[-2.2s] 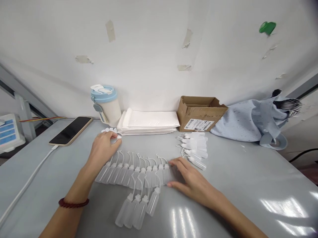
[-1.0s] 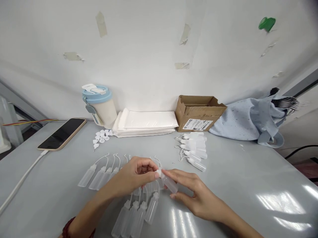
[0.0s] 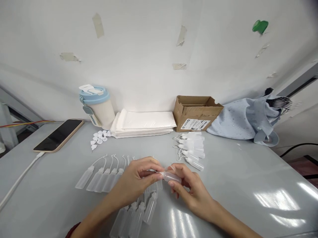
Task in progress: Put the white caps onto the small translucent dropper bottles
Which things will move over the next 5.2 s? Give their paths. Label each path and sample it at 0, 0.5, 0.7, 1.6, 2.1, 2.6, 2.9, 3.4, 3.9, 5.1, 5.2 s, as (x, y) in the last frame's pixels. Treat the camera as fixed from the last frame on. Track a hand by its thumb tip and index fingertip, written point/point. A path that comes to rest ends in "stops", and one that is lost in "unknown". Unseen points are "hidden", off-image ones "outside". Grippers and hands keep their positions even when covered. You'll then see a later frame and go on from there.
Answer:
small translucent dropper bottle: (172, 177) (174, 177) (173, 177) (174, 179) (172, 174) (175, 174) (175, 173) (178, 166) (194, 162) hidden hidden
white needle-tip cap: (162, 174) (163, 172) (164, 171) (164, 175) (164, 173) (163, 172) (164, 172) (167, 163) (187, 159) hidden hidden
left hand: (163, 174)/(167, 177) (164, 169)/(163, 177) (165, 171)/(164, 178) (164, 172)/(167, 177) (166, 175)/(168, 178) (164, 174)/(165, 178) (163, 173)/(167, 176) (155, 164)/(160, 160) (99, 137)/(99, 138) (98, 144)/(93, 147) (98, 144)/(94, 148)
right hand: (170, 181)/(166, 172) (173, 182)/(168, 174) (174, 184)/(164, 178) (174, 184)/(169, 169) (175, 169)/(176, 183) (176, 179)/(171, 171) (175, 174)/(170, 176) (177, 166)/(174, 169) (192, 151)/(190, 149) (173, 176)/(167, 175) (171, 180)/(164, 180)

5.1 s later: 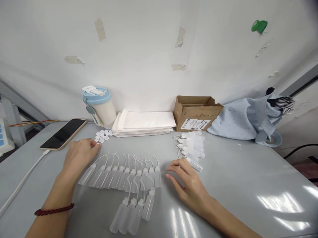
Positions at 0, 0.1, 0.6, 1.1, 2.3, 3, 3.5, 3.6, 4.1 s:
small translucent dropper bottle: (148, 206) (148, 206) (148, 206) (149, 222) (151, 211) (160, 191) (158, 203) stops
white needle-tip cap: hidden hidden hidden hidden hidden (153, 173) (151, 179) (151, 180) (150, 188)
left hand: (100, 143)/(96, 146) (100, 143)/(96, 147) (105, 141)/(100, 143) (106, 141)/(102, 143) (114, 140)/(112, 143) (155, 171)/(156, 175) (155, 177)/(153, 182) (154, 178)/(152, 183) (155, 185)/(152, 190)
right hand: (171, 175)/(166, 173) (170, 178)/(163, 178) (142, 228)/(149, 198) outside/(152, 212) (153, 222)/(150, 197) (163, 208)/(158, 179) (162, 224)/(154, 190) (163, 225)/(154, 191) (163, 228)/(153, 194)

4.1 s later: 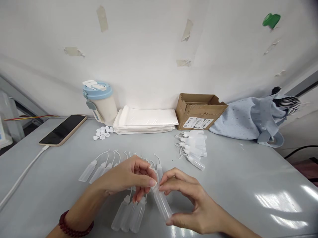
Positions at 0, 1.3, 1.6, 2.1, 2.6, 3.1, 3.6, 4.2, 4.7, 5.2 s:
small translucent dropper bottle: (163, 205) (174, 173) (174, 168) (174, 171) (173, 173) (173, 175) (176, 172) (175, 177) (176, 172) (177, 176)
white needle-tip cap: (154, 186) (160, 171) (162, 167) (161, 167) (162, 169) (163, 172) (165, 168) (164, 173) (164, 170) (164, 173)
left hand: (158, 184)/(155, 189) (161, 171)/(164, 171) (163, 170)/(168, 167) (164, 167)/(164, 164) (165, 165)/(165, 168) (165, 165)/(161, 153) (167, 167)/(166, 174) (166, 168)/(162, 183) (166, 172)/(167, 175) (167, 174)/(168, 178)
right hand: (167, 227)/(157, 193) (175, 180)/(169, 171) (176, 172)/(170, 167) (176, 175)/(170, 167) (178, 175)/(168, 170) (172, 177)/(169, 169) (175, 174)/(170, 166) (177, 179)/(169, 172) (173, 172)/(168, 171) (174, 178)/(169, 173)

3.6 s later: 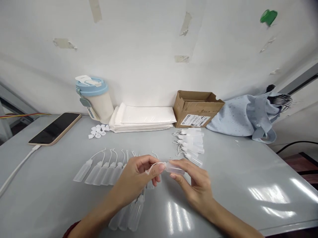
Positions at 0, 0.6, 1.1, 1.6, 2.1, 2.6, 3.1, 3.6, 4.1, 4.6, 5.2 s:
small translucent dropper bottle: (174, 169) (173, 175) (175, 169) (175, 173) (177, 169) (174, 174) (174, 173) (175, 175) (173, 169) (176, 170) (197, 145)
white needle-tip cap: (163, 166) (163, 171) (162, 168) (163, 171) (164, 168) (163, 173) (165, 172) (164, 174) (165, 167) (165, 166) (187, 139)
left hand: (165, 165)/(164, 172) (165, 166)/(160, 180) (164, 170)/(165, 172) (165, 172)/(166, 176) (168, 172)/(165, 181) (165, 168)/(158, 188) (163, 174)/(166, 178) (165, 171)/(159, 187) (166, 169)/(164, 189) (158, 168)/(164, 173) (99, 130)/(97, 131)
right hand: (173, 172)/(168, 164) (175, 176)/(167, 169) (172, 169)/(166, 169) (172, 175)/(167, 170) (174, 173)/(169, 168) (175, 176)/(168, 168) (172, 169)/(174, 183) (173, 177)/(168, 181) (174, 164)/(175, 182) (171, 166)/(172, 180) (192, 142)/(192, 139)

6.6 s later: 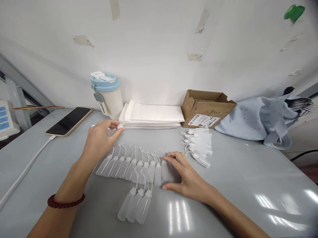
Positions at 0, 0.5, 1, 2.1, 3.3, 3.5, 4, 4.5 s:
small translucent dropper bottle: (164, 171) (172, 166) (172, 166) (176, 169) (177, 170) (176, 171) (178, 169) (177, 172)
white needle-tip cap: (120, 126) (154, 150) (163, 157) (166, 161) (166, 161) (166, 162) (167, 161) (167, 164)
left hand: (123, 128)/(120, 127) (157, 150)/(156, 151) (166, 157)/(168, 159) (167, 162)/(169, 161) (166, 160)/(166, 150) (166, 161)/(164, 144) (168, 161)/(164, 156) (167, 164)/(166, 157)
right hand: (163, 188)/(160, 159) (166, 177)/(166, 152) (172, 174)/(166, 153) (173, 171)/(170, 161) (175, 174)/(171, 164) (174, 174)/(170, 164) (175, 171)/(170, 164) (175, 175)/(171, 165)

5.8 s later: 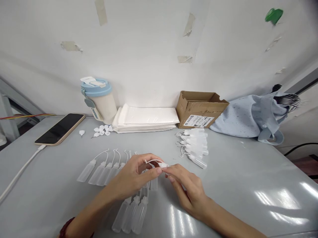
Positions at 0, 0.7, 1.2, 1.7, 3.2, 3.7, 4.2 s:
small translucent dropper bottle: (173, 174) (173, 175) (160, 159) (150, 147) (148, 146) (153, 150) (181, 133)
white needle-tip cap: (163, 166) (163, 171) (150, 156) (143, 146) (141, 146) (143, 149) (173, 134)
left hand: (163, 168)/(167, 168) (163, 169)/(165, 171) (153, 156)/(155, 159) (142, 143)/(142, 154) (141, 143)/(144, 155) (143, 146)/(145, 153) (82, 133)/(81, 132)
right hand: (173, 179)/(162, 170) (170, 176)/(170, 170) (159, 151)/(163, 157) (146, 144)/(154, 150) (143, 147)/(148, 152) (147, 141)/(150, 159) (178, 133)/(179, 138)

